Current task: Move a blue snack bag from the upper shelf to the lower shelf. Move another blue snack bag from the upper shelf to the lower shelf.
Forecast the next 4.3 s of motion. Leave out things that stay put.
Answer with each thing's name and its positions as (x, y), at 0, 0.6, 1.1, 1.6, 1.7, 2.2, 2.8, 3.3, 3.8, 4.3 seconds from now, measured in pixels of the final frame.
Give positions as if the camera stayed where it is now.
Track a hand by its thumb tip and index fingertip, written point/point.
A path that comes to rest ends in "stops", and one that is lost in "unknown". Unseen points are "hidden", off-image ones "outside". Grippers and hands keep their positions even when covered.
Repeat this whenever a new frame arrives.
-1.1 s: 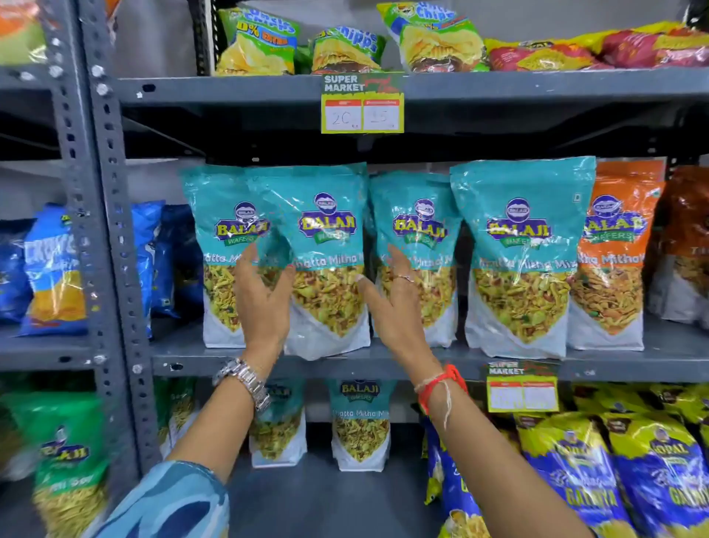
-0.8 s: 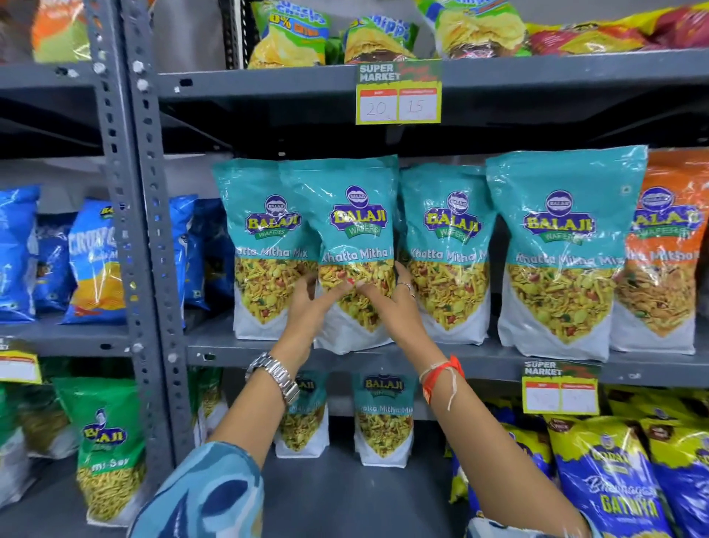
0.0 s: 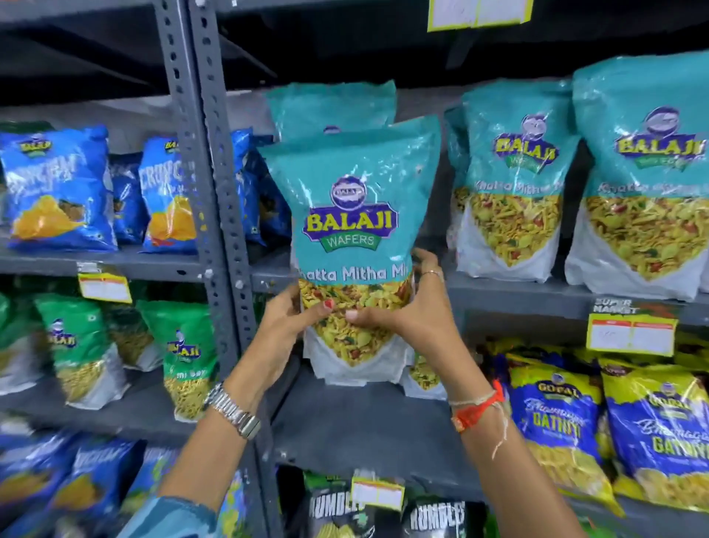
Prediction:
teal Balaji snack bag: (352, 253) (329, 373) (323, 372) stops
teal Balaji snack bag: (654, 180) (654, 180) (654, 180) (654, 180) (654, 180) (654, 180) (649, 180) (669, 189) (509, 339) (434, 378)
left hand: (342, 308)/(332, 282) (313, 413)/(312, 388) (312, 401)/(293, 378) (369, 331)/(357, 307) (395, 301)/(386, 276) (575, 204)/(554, 185) (646, 190)/(585, 185) (690, 223)/(612, 199) (517, 391)/(468, 355) (428, 408)/(400, 377)
right hand: (345, 318)/(400, 250) (320, 415)/(360, 361) (313, 409)/(350, 355) (410, 349)/(441, 318) (442, 324)/(474, 299) (650, 213)/outside (642, 239)/(691, 204) (685, 280)/outside (506, 425)/(536, 364) (431, 433)/(463, 400)

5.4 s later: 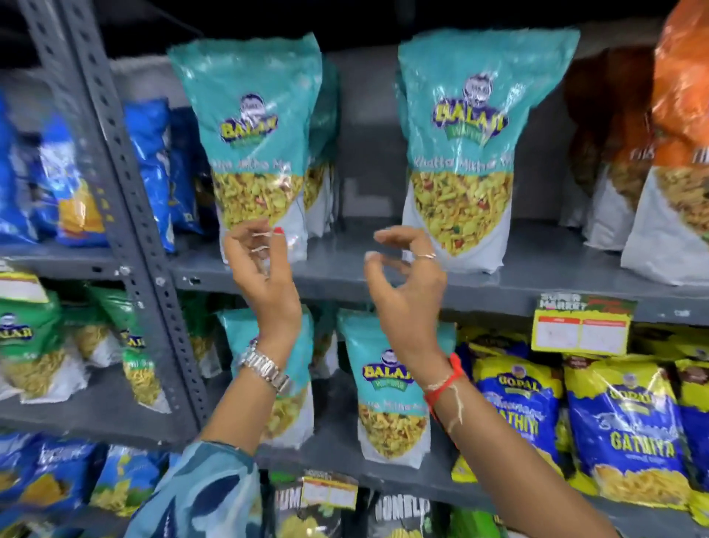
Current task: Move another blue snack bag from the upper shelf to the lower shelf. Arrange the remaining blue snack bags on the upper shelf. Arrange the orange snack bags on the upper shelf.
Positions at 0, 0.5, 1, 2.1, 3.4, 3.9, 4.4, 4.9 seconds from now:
orange Balaji snack bag: (676, 155) (676, 155) (676, 155) (676, 155) outside outside outside outside
left hand: (276, 232)/(265, 226) (209, 191)/(218, 205) (214, 201)/(237, 206) (427, 200)/(449, 210) (680, 176)/(674, 189) (703, 172)/(647, 177) outside outside
right hand: (373, 254)/(379, 237) (244, 223)/(296, 193) (246, 224)/(289, 193) (459, 229)/(503, 198) outside outside outside outside

